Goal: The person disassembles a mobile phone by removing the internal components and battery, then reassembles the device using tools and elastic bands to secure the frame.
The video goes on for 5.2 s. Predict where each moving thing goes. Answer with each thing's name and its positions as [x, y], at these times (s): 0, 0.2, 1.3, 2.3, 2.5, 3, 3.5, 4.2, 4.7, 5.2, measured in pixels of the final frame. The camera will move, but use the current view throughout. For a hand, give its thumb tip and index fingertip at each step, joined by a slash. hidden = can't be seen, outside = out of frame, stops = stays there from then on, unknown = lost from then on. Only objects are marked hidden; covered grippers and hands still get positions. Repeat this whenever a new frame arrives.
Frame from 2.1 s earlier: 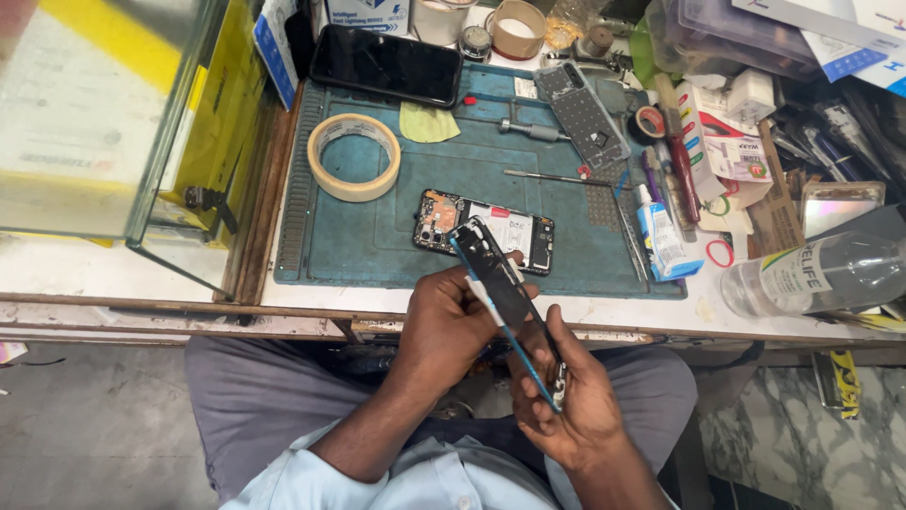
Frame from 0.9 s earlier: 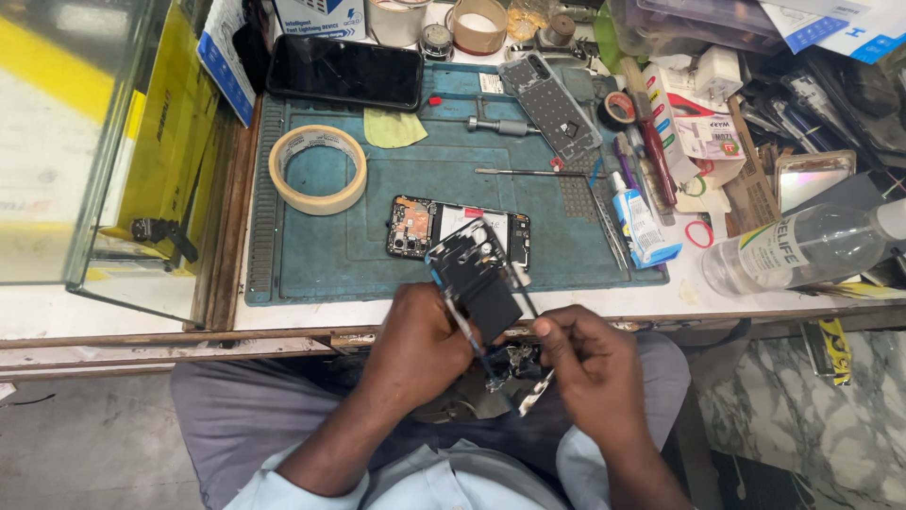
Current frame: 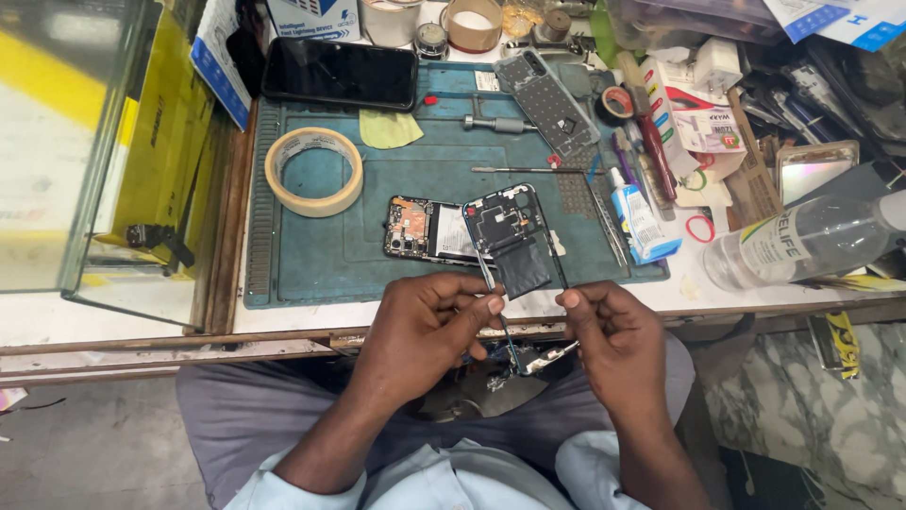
black phone midframe with blue rim: [521, 278] [523, 275] [524, 270] [511, 219] [453, 219] [443, 233] stops
short masking tape strip: [558, 244] [563, 244] [570, 249] [509, 243] [448, 255] [427, 267] stops
long masking tape strip: [486, 271] [483, 268] [482, 266] [501, 179] [464, 189] [434, 198] stops
left hand: [496, 306]/[500, 295] [489, 298]/[497, 293] [486, 295]/[493, 285] [370, 242]/[372, 222] [354, 247]/[364, 225] [350, 269]/[359, 238] [367, 272]/[361, 250] [367, 265]/[363, 241] [375, 261]/[371, 222] [375, 263]/[375, 229]
right hand: [571, 297]/[564, 302] [576, 299]/[563, 305] [592, 307]/[554, 317] [534, 300]/[546, 240] [501, 289]/[518, 219] [482, 285]/[490, 214] [481, 282]/[482, 212] [482, 281]/[481, 202] [483, 283]/[482, 203] [495, 284]/[480, 198]

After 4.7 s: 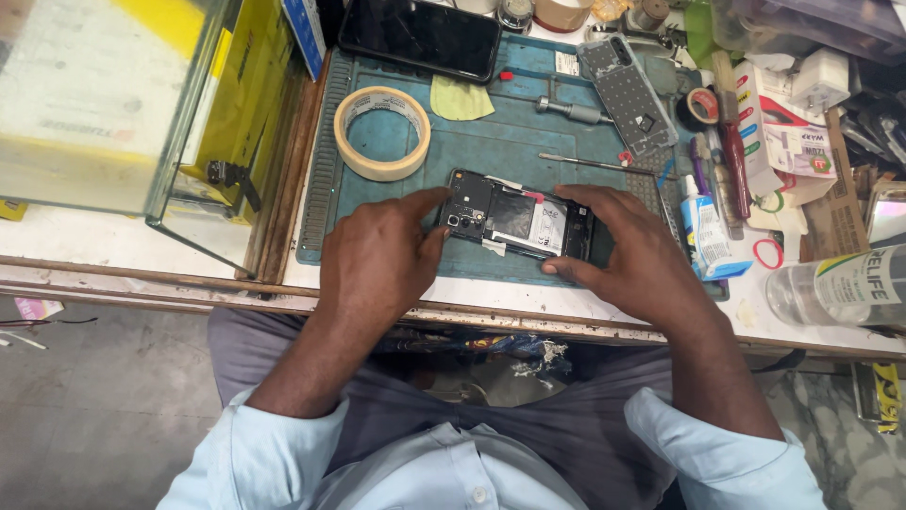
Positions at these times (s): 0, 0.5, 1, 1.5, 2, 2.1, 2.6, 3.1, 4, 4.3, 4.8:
black phone midframe with blue rim: [517, 221] [523, 222] [518, 221] [522, 222] [526, 220] [526, 220] [532, 219] [531, 221] [534, 212] [540, 203] [549, 192]
opened smartphone with exposed battery: [517, 224] [522, 224] [517, 224] [521, 225] [526, 223] [526, 223] [531, 220] [530, 222] [533, 213] [539, 205] [547, 194]
short masking tape strip: [494, 248] [497, 248] [496, 249] [497, 248] [498, 249] [498, 250] [500, 250] [500, 250] [502, 244] [511, 239] [515, 230]
long masking tape strip: [505, 183] [509, 184] [509, 185] [510, 184] [511, 184] [511, 183] [517, 179] [517, 179] [511, 171] [522, 162] [532, 149]
left hand: [442, 235]/[444, 194] [443, 237]/[447, 202] [471, 240]/[446, 203] [473, 238]/[467, 160] [478, 241]/[483, 167] [479, 244]/[486, 169] [479, 241]/[478, 171] [484, 243]/[487, 167] [480, 238]/[483, 158] [479, 239]/[492, 148] [474, 159]/[500, 176]
right hand: [548, 275]/[562, 192] [562, 278]/[564, 186] [560, 277]/[564, 202] [563, 278]/[567, 194] [565, 275]/[566, 183] [564, 274]/[564, 183] [584, 268]/[592, 180] [598, 243]/[593, 199] [587, 255]/[594, 203] [601, 247]/[605, 202] [626, 236]/[624, 201]

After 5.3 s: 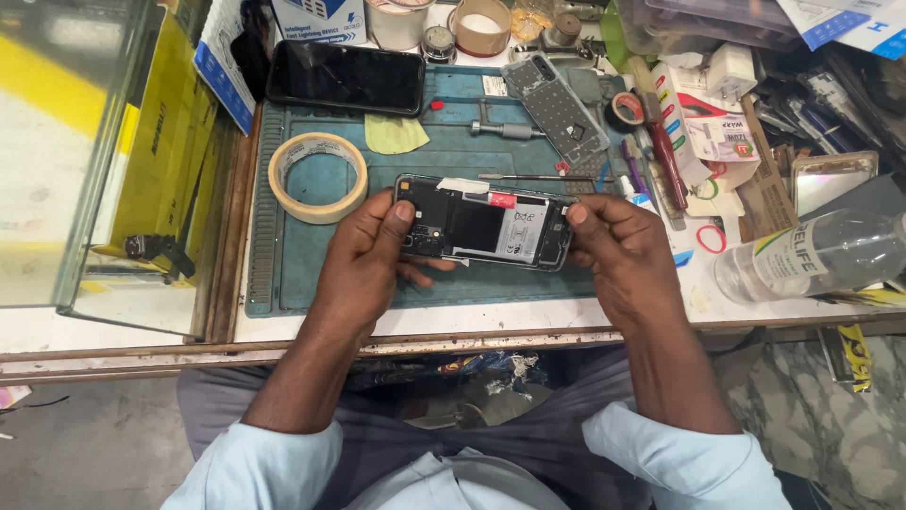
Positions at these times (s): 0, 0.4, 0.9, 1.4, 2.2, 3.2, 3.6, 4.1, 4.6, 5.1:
black phone midframe with blue rim: [483, 224] [484, 228] [498, 226] [489, 232] [497, 243] [483, 245] [479, 245] [463, 242] [450, 233] [508, 215]
opened smartphone with exposed battery: [484, 227] [485, 231] [500, 229] [490, 233] [497, 247] [483, 254] [479, 253] [463, 249] [451, 242] [508, 230]
short masking tape strip: [457, 261] [457, 264] [470, 260] [464, 266] [482, 244] [481, 242] [479, 242] [475, 241] [477, 235] hidden
long masking tape strip: [464, 186] [468, 190] [485, 187] [475, 192] hidden hidden hidden hidden hidden hidden
left hand: [406, 201]/[437, 210] [409, 205]/[437, 214] [419, 193]/[448, 218] [416, 175]/[448, 200] [396, 189]/[447, 216] [455, 252]/[465, 234] [448, 253]/[461, 233] [447, 249]/[457, 230] [448, 261]/[441, 192] [490, 238]/[504, 201]
right hand: [577, 208]/[563, 210] [574, 203]/[555, 206] [579, 218]/[554, 224] [569, 226]/[543, 228] [552, 269]/[536, 235] [523, 277]/[513, 222] [504, 271]/[499, 223] [481, 269]/[476, 218] [490, 252]/[477, 227] [537, 258]/[551, 179]

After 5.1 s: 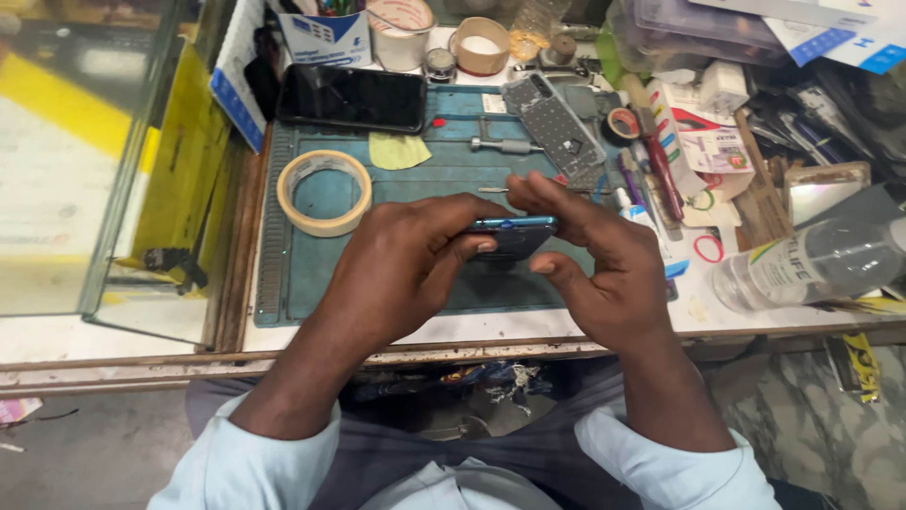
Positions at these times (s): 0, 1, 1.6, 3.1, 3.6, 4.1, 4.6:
black phone midframe with blue rim: [503, 227] [506, 244] [491, 257] [480, 250] [482, 250] [478, 252] [469, 252]
opened smartphone with exposed battery: [503, 241] [506, 249] [491, 261] [483, 258] [488, 260] [478, 258] [469, 260]
long masking tape strip: hidden [509, 242] [500, 255] [495, 245] [507, 248] [499, 250] [492, 252]
left hand: [486, 248]/[499, 214] [476, 260]/[479, 250] [443, 257]/[481, 238] [472, 265]/[472, 246] [471, 266]/[475, 247] [467, 265]/[480, 243] [438, 267]/[444, 244]
right hand: [530, 267]/[543, 192] [557, 273]/[561, 211] [523, 273]/[511, 232] [508, 251]/[505, 243] [522, 243]/[507, 239] [501, 259]/[492, 234] [484, 281]/[481, 234]

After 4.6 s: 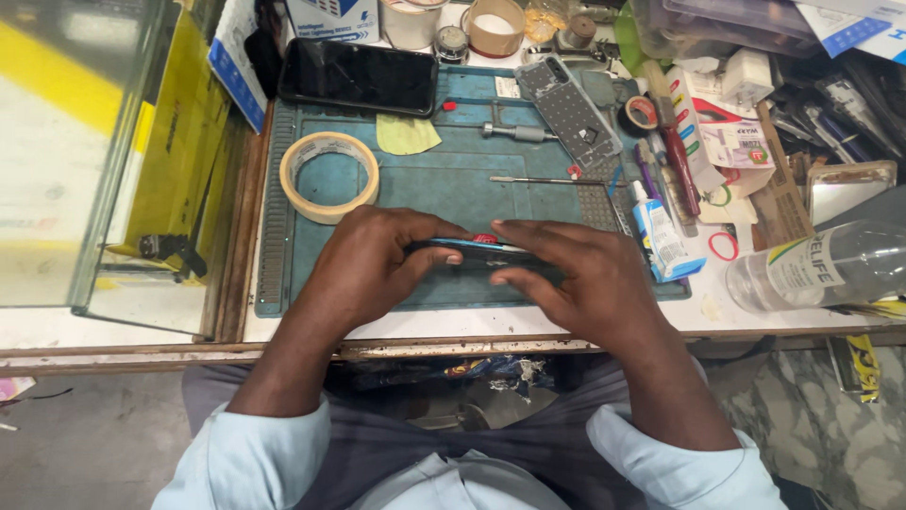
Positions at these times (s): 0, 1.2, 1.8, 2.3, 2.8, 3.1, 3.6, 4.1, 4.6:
black phone midframe with blue rim: [486, 246] [433, 238] [424, 234] [501, 229] [533, 243] [530, 263] [519, 224] [543, 230] [521, 208]
opened smartphone with exposed battery: [486, 255] [433, 244] [425, 238] [501, 254] [532, 260] [529, 269] [518, 229] [543, 232] [516, 208]
short masking tape strip: hidden hidden hidden [512, 286] [539, 285] [538, 280] [552, 270] [570, 267] [521, 208]
long masking tape strip: [510, 248] hidden hidden [527, 223] [551, 242] [548, 263] hidden hidden hidden
left hand: [452, 261]/[459, 237] [441, 258]/[442, 235] [440, 256]/[432, 240] [453, 252]/[456, 249] [474, 259]/[488, 230] [464, 270]/[479, 247] [468, 248]/[467, 220] [536, 321]/[493, 175] [508, 293]/[517, 190]
right hand: [501, 279]/[500, 228] [455, 250]/[446, 227] [432, 251]/[436, 210] [552, 259]/[549, 244] [578, 276]/[576, 255] [578, 292]/[573, 257] [598, 251]/[587, 216] [596, 214]/[584, 195] [578, 212]/[583, 177]

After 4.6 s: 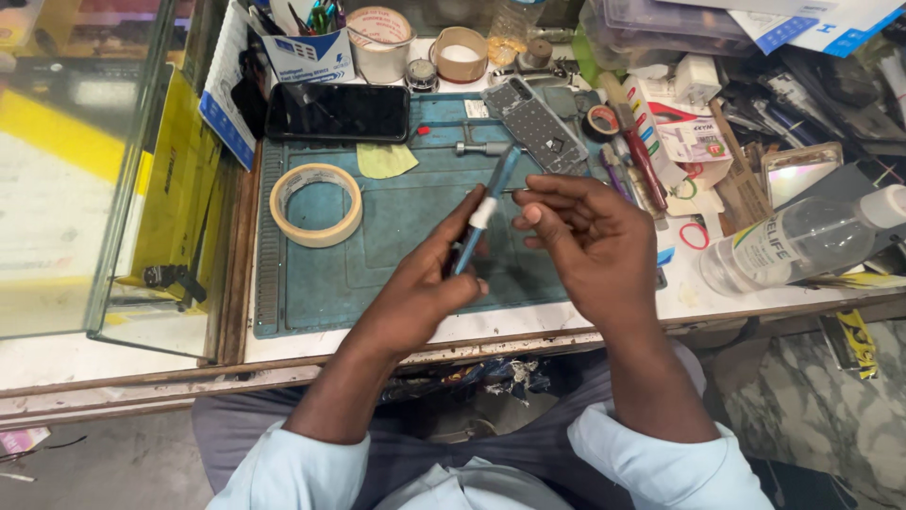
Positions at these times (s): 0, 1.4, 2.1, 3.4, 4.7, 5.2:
black phone midframe with blue rim: [483, 214] [472, 193] [476, 210] [446, 238] [432, 244] [450, 252]
opened smartphone with exposed battery: [478, 214] [464, 193] [473, 210] [447, 244] [433, 248] [450, 257]
short masking tape strip: [483, 214] [471, 220] [510, 179] [676, 271] hidden hidden
long masking tape strip: hidden hidden hidden [480, 210] [470, 215] [489, 231]
left hand: [478, 290]/[479, 198] [484, 244]/[433, 163] [479, 276]/[470, 175] [453, 273]/[479, 240] [439, 283]/[470, 247] [453, 298]/[484, 259]
right hand: [529, 211]/[532, 180] [461, 241]/[485, 231] [519, 184]/[525, 182] [677, 257]/[686, 247] [498, 236]/[493, 238] [497, 255]/[501, 260]

